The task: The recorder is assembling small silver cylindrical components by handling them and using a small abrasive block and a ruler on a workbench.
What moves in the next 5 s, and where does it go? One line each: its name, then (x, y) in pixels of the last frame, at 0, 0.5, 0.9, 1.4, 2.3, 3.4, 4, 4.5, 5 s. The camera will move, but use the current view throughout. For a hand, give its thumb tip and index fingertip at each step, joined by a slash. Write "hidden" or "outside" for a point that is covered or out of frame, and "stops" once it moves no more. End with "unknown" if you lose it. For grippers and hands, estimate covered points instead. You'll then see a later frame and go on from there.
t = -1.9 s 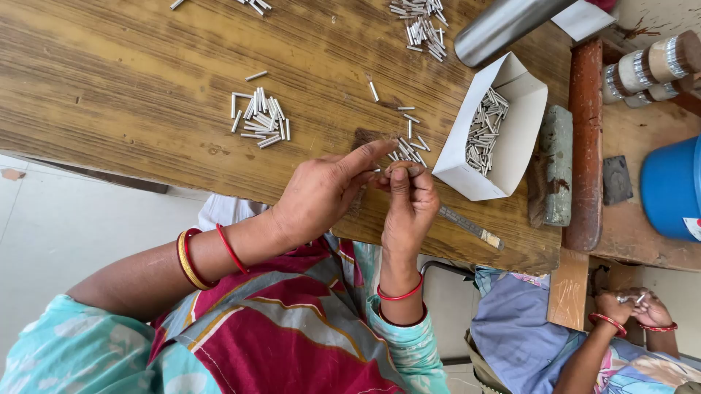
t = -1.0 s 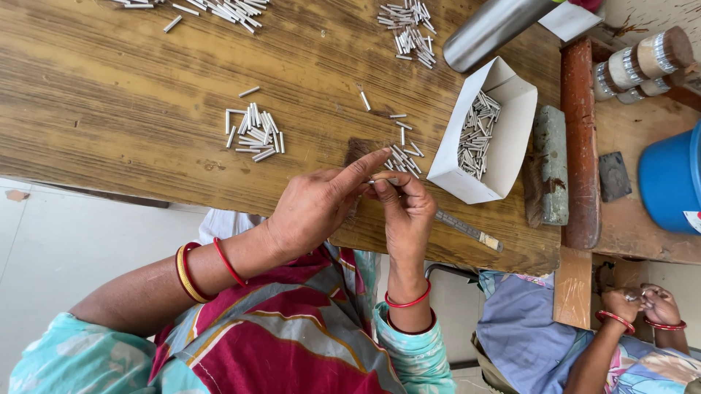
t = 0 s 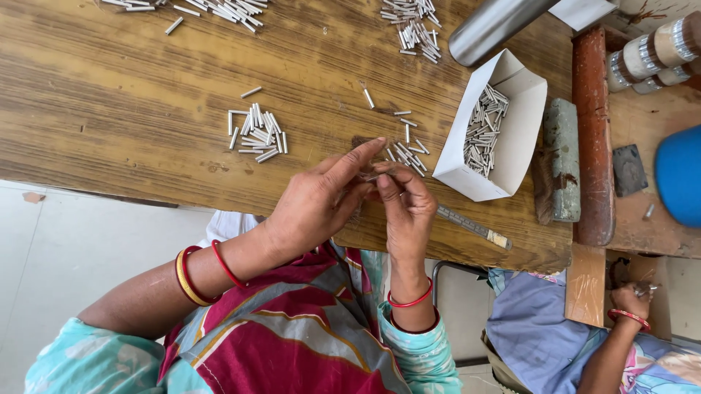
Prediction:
tuft of brown bristles: hidden hidden hidden hidden hidden hidden (361, 202) (377, 197) (382, 189)
left hand: (365, 189)/(378, 137) (363, 172)/(374, 158) (361, 186)/(372, 167) (357, 185)/(363, 174) (338, 205)/(362, 180) (344, 213)/(348, 206) (353, 213)/(360, 196) (363, 197)/(369, 203) (359, 190)/(372, 191)
right hand: (383, 177)/(381, 168) (371, 184)/(381, 165) (375, 186)/(393, 162) (372, 188)/(388, 166) (402, 174)/(415, 153) (361, 211)/(365, 194) (363, 210)/(366, 198) (369, 208)/(371, 183) (377, 193)/(378, 188)

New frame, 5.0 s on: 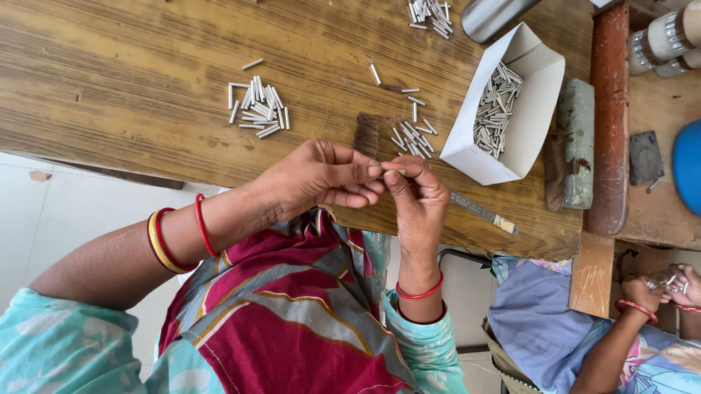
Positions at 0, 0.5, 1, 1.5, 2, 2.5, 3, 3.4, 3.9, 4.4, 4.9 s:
small silver tube: (253, 65) (253, 65) (300, 92) (347, 120) (383, 160) (380, 164) (375, 163) (385, 166) (377, 158) (376, 163) (373, 170)
tuft of brown bristles: (390, 172) (392, 177) (387, 168) (395, 164) (403, 165) (409, 163) hidden hidden hidden hidden hidden
left hand: (365, 171)/(379, 173) (368, 170)/(375, 176) (270, 60)/(268, 60) (345, 131)/(358, 123) (373, 159)/(382, 165) (362, 179)/(389, 127) (356, 179)/(384, 130) (351, 183)/(387, 136) (361, 177)/(386, 126) (360, 166)/(370, 141) (354, 172)/(360, 165)
right hand: (384, 176)/(386, 170) (412, 183)/(418, 161) (394, 171)/(394, 169) (403, 166)/(401, 162) (393, 167)/(395, 164) (399, 164)/(394, 159) (386, 162)/(387, 156) (375, 168)/(377, 164) (382, 162)/(380, 156) (381, 171)/(385, 162) (372, 177)/(388, 179)

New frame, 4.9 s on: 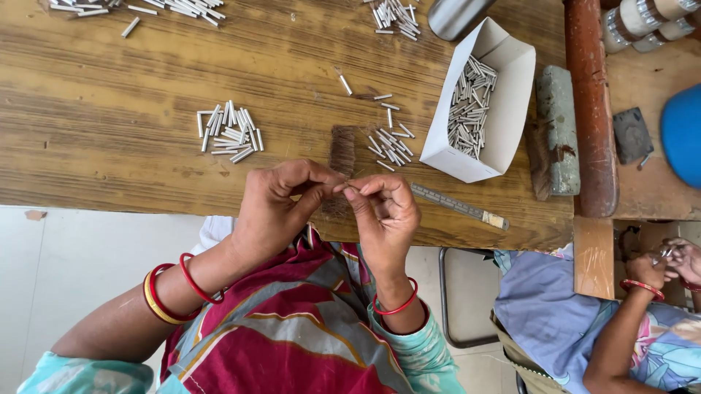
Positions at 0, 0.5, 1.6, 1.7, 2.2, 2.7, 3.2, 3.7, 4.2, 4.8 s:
small silver tube: (348, 185) (383, 155) hidden hidden hidden hidden hidden hidden hidden hidden
tuft of brown bristles: hidden hidden hidden hidden hidden (345, 175) (346, 168) (358, 178) (360, 171) (358, 180)
left hand: (331, 188)/(335, 181) (335, 165)/(357, 124) (338, 162)/(346, 147) (331, 176)/(338, 165) (326, 186)/(328, 179) (335, 191)/(337, 172) (331, 171)/(337, 175) (339, 176)/(347, 182) (337, 169)/(345, 175) (293, 150)/(295, 141)
right hand: (350, 191)/(365, 191) (381, 159)/(396, 156) (397, 157)/(395, 119) (358, 166)/(358, 148) (344, 182)/(345, 164) (348, 185)/(346, 172) (349, 179)/(350, 152) (350, 185)/(351, 168) (382, 171)/(386, 164) (350, 182)/(352, 178)

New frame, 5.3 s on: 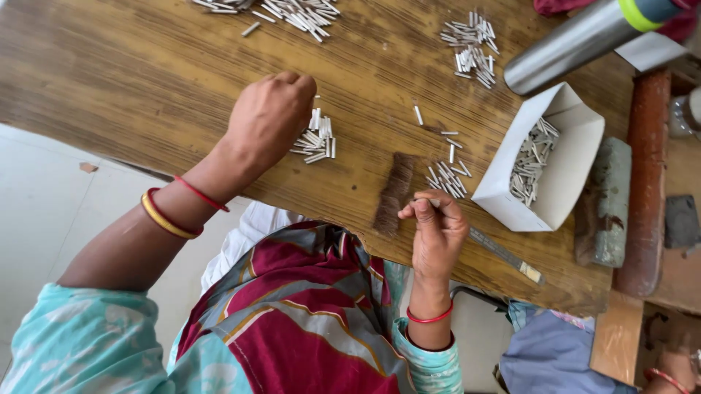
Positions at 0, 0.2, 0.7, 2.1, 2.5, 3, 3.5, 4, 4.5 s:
small silver tube: (364, 144) (388, 156) (423, 197) (419, 195) (422, 194) (419, 197) (410, 202) (418, 206) (418, 203)
left hand: (309, 105)/(309, 100) (380, 166)/(395, 152) (408, 191)/(415, 197) (393, 207)/(430, 170) (391, 208)/(430, 168) (398, 189)/(414, 155) (412, 187)/(417, 187) (407, 181)/(409, 182) (403, 208)/(413, 191)
right hand: (421, 202)/(421, 196) (433, 203)/(431, 198) (429, 200)/(432, 194) (418, 199)/(423, 190) (431, 198)/(439, 179) (425, 194)/(423, 184) (416, 198)/(415, 192) (421, 201)/(421, 197) (413, 211)/(425, 200)

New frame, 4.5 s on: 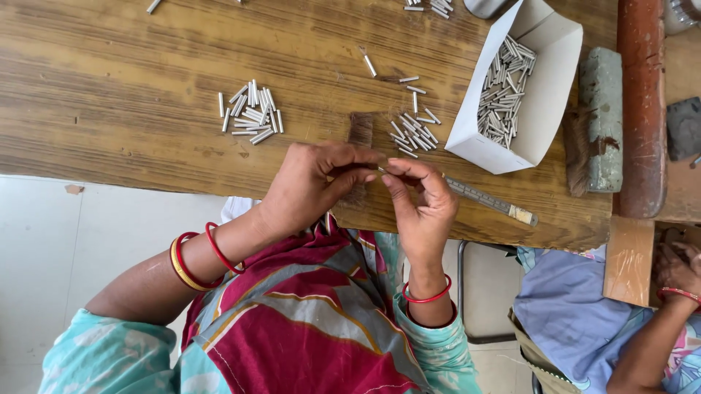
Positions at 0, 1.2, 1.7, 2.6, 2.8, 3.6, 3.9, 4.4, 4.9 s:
tuft of brown bristles: hidden hidden hidden hidden hidden (370, 156) (374, 147) (383, 162) (383, 159)
left hand: (369, 177)/(377, 156) (367, 179)/(373, 167) (354, 171)/(380, 131) (352, 164)/(365, 150) (352, 164)/(359, 154) (358, 170)/(368, 150) (360, 153)/(359, 147) (362, 162)/(370, 169) (358, 158)/(367, 164)
right hand: (386, 176)/(395, 162) (384, 181)/(407, 167) (410, 141)/(422, 119) (379, 159)/(382, 138) (374, 163)/(374, 140) (371, 163)/(373, 151) (370, 162)/(373, 138) (377, 168)/(380, 147) (408, 155)/(409, 151)

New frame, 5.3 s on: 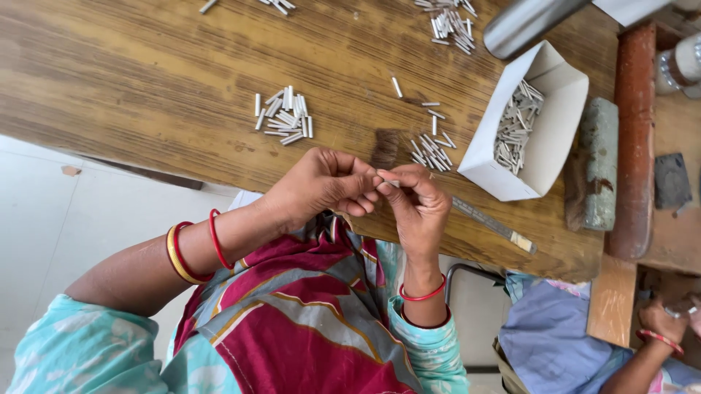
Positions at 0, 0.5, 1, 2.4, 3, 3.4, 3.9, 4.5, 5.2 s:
small silver tube: (257, 105) (251, 102) (245, 99) (184, 110) stops
small silver tube: hidden hidden (236, 63) (201, 8) (201, 8) (201, 8) (201, 8) hidden hidden
tuft of brown bristles: (390, 183) (400, 175) (420, 177) hidden hidden hidden hidden hidden hidden
left hand: (370, 178)/(375, 186) (256, 105)/(253, 105) (384, 178)/(399, 179) (365, 188)/(401, 143) (370, 186)/(405, 143) (372, 166)/(393, 127) (366, 174)/(404, 141) (381, 175)/(381, 118) (362, 185)/(373, 176)
right hand: (378, 185)/(383, 176) (393, 176)/(393, 172) (412, 178)/(415, 173) (399, 172)/(400, 166) (398, 171)/(400, 165) (396, 174)/(395, 163) (399, 175)/(418, 167) (444, 155)/(451, 127) (381, 186)/(386, 167)

